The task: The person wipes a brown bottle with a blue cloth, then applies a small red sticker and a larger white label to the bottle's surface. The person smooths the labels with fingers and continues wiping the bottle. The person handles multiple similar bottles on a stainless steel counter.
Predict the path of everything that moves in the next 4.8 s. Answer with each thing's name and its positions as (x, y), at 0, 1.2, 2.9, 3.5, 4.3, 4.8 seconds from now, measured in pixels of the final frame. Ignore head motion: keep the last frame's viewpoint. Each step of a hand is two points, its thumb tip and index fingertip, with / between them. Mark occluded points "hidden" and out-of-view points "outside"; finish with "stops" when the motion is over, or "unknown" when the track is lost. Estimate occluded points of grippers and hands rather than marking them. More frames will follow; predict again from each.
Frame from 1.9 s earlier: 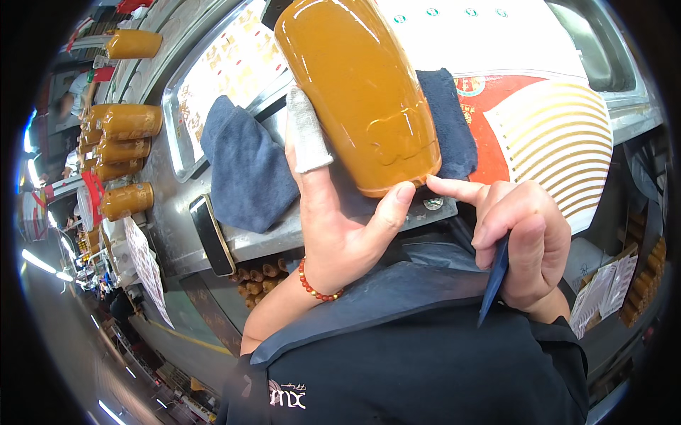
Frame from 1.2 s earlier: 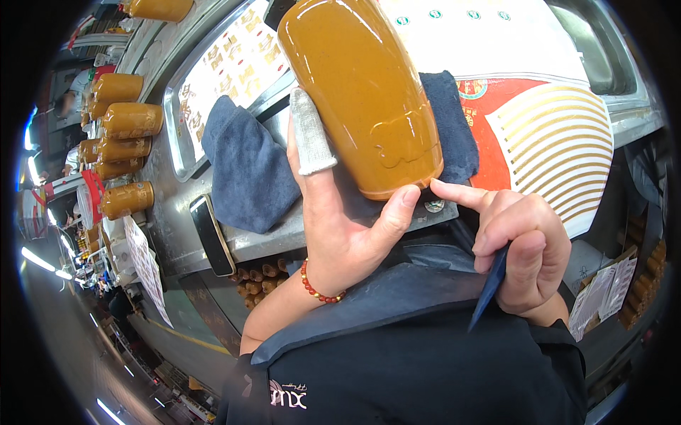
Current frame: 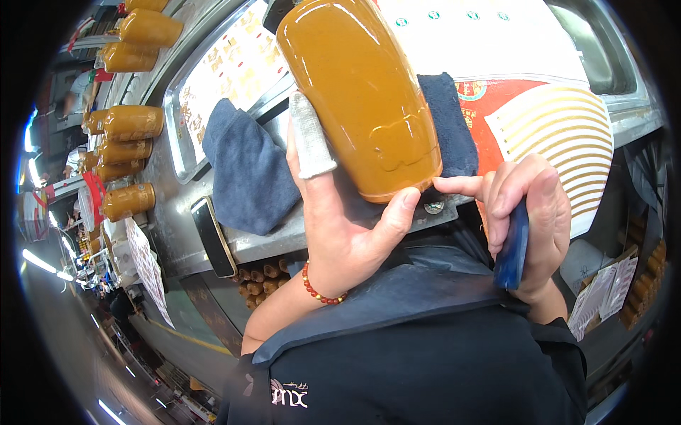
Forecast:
blue plastic squeegee: (513, 246) (460, 233) (471, 221) (470, 223) (480, 178) (474, 192)
left hand: (405, 194)/(314, 110) (409, 183)/(310, 96) (413, 177)/(325, 106) (405, 177)/(322, 104) (398, 187)/(306, 106) (397, 184)/(305, 105)
right hand: (555, 168)/(508, 210) (465, 202)/(458, 195) (454, 156)/(446, 159) (453, 156)/(442, 160) (480, 159)/(483, 130) (464, 185)/(474, 145)

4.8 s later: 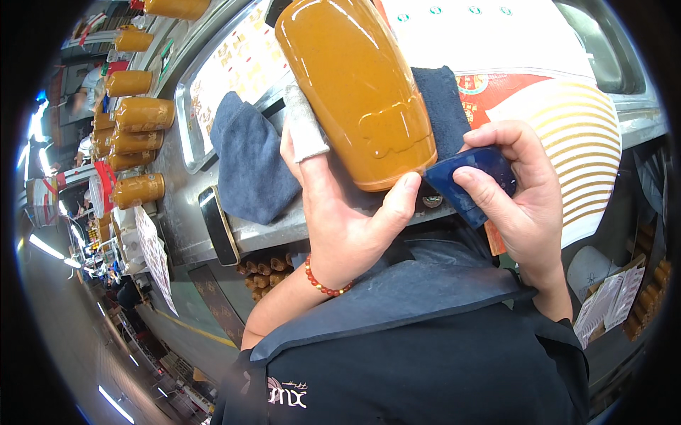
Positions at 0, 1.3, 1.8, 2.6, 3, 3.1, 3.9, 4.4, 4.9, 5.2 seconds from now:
brown glazed bottle: (360, 91) (359, 92) (358, 92) (359, 92) (358, 92) (360, 90) (362, 83) (368, 85) (367, 84) (377, 81)
blue plastic squeegee: (470, 184) (466, 177) (474, 178) (467, 186) (472, 185) (472, 184) (461, 179) (493, 170) (486, 201) (474, 211)
left hand: (394, 176)/(304, 97) (404, 173)/(311, 98) (391, 170)/(305, 93) (404, 172)/(314, 92) (394, 163)/(305, 91) (395, 165)/(310, 91) (380, 197)/(331, 140) (387, 180)/(334, 123) (401, 185)/(340, 120) (402, 186)/(339, 120)
right hand: (460, 176)/(471, 137) (459, 166)/(467, 128) (467, 161)/(476, 129) (461, 172)/(469, 138) (468, 167)/(476, 137) (467, 167)/(476, 137) (450, 169)/(467, 127) (478, 161)/(496, 131) (474, 149)/(472, 133) (444, 159)/(457, 126)

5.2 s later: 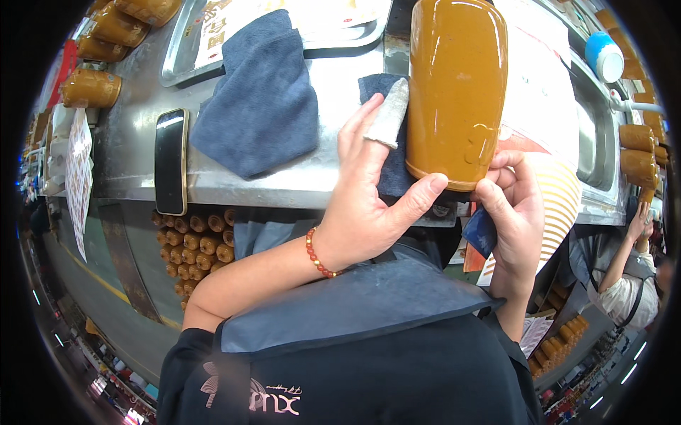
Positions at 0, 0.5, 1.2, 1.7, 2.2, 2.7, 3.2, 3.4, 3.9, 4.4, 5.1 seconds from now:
brown glazed bottle: (458, 91) (456, 88) (450, 91) (451, 93) (450, 95) (450, 88) (455, 88) (460, 90) (440, 83) (451, 87) (460, 88)
blue plastic squeegee: (481, 231) (490, 228) (477, 230) (477, 228) (493, 230) (477, 227) (482, 230) (480, 230) (487, 226) (491, 233) (495, 223)
left hand: (439, 189)/(406, 102) (442, 194)/(432, 85) (446, 183)/(441, 78) (432, 185)/(428, 80) (432, 197)/(425, 103) (440, 194)/(439, 99) (448, 183)/(453, 85) (446, 182)/(449, 86) (414, 199)/(437, 181) (402, 208)/(413, 188) (403, 216)/(419, 194)
right hand: (475, 181)/(490, 159) (491, 175)/(485, 158) (470, 179)/(476, 156) (465, 184)/(479, 158) (488, 175)/(482, 159) (466, 180)/(477, 157) (482, 168)/(476, 160) (485, 167)/(474, 167) (492, 163)/(476, 165) (486, 168)/(481, 137) (482, 165)/(479, 129)

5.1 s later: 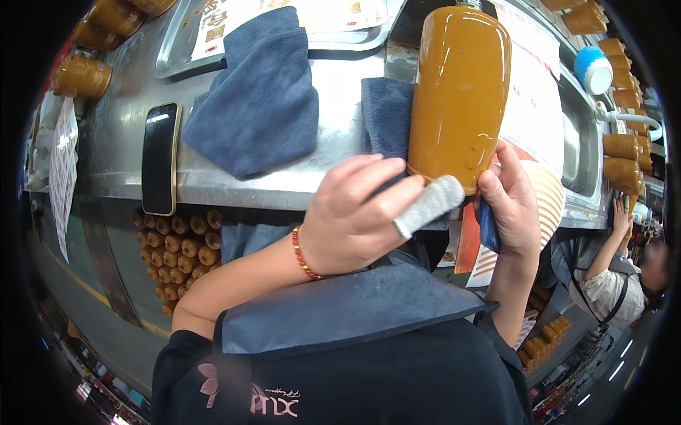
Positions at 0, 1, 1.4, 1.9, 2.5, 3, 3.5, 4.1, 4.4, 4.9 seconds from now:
brown glazed bottle: (460, 98) (461, 99) (459, 99) (457, 99) (451, 98) (433, 93) (429, 93) (433, 95) (433, 94) (440, 93)
blue plastic squeegee: (487, 226) (490, 225) (488, 225) (487, 225) (481, 227) (465, 222) (460, 224) (465, 227) (461, 236) (473, 228)
left hand: (400, 219)/(417, 198) (445, 202)/(415, 117) (437, 208)/(409, 120) (449, 197)/(415, 109) (433, 194)/(406, 107) (405, 182)/(382, 105) (400, 191)/(386, 101) (397, 184)/(390, 104) (383, 198)/(396, 167) (404, 206)/(429, 197)
right hand: (476, 172)/(473, 137) (477, 169)/(477, 138) (476, 173)/(475, 136) (475, 173)/(472, 136) (468, 171)/(465, 137) (450, 167)/(451, 137) (443, 168)/(447, 140) (457, 173)/(452, 137) (452, 181)/(452, 135) (470, 171)/(461, 139)

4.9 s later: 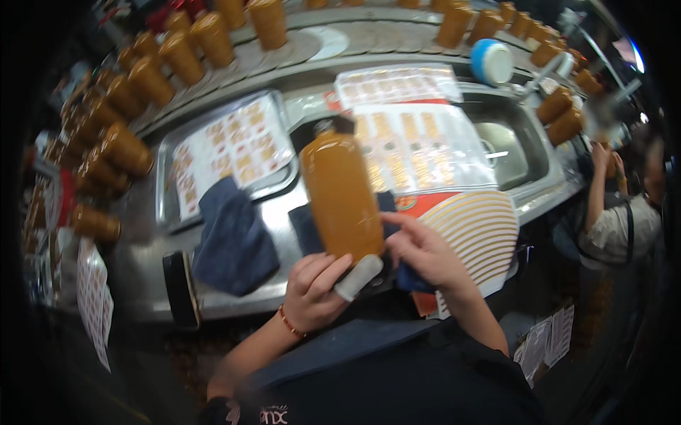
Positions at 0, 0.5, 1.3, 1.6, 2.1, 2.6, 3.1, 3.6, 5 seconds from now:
blue plastic squeegee: (413, 278) (402, 267) (396, 262) (401, 259) (408, 275) (395, 281) (416, 256) (425, 264) (426, 266)
left hand: (351, 285)/(359, 273) (355, 274)/(328, 226) (356, 261)/(326, 207) (355, 260)/(323, 206) (356, 260)/(333, 209) (368, 259)/(321, 200) (373, 258)/(338, 199) (358, 271)/(334, 224) (350, 287)/(352, 267)
right hand: (387, 240)/(379, 217) (399, 264)/(403, 237) (399, 297)/(389, 288) (409, 283)/(396, 275) (406, 294)/(392, 275) (401, 300)/(380, 285) (414, 252)/(418, 239) (423, 257)/(427, 243) (424, 261)/(433, 241)

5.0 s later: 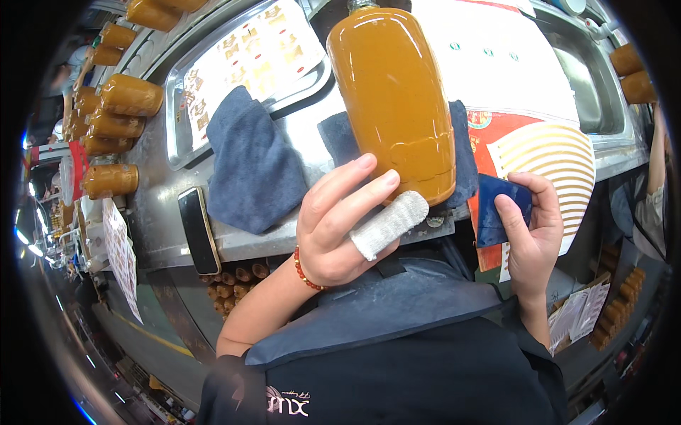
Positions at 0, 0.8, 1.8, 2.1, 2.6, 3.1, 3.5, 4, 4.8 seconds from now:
blue plastic squeegee: (500, 209) (464, 250) (486, 239) (512, 212) (502, 205) (456, 224) (500, 205) (519, 209) (485, 219)
left hand: (400, 229)/(406, 203) (411, 200)/(348, 120) (407, 219)/(409, 204) (435, 210)/(445, 186) (427, 187)/(389, 98) (420, 196)/(375, 103) (386, 218)/(398, 204) (397, 213)/(421, 191) (440, 194)/(414, 106)
right hand: (498, 203)/(511, 177) (450, 195)/(456, 199) (467, 179)/(472, 188) (527, 163)/(506, 166) (487, 202)/(507, 179) (441, 228)/(466, 197) (489, 203)/(509, 179) (512, 205)/(532, 183) (471, 220)/(498, 186)

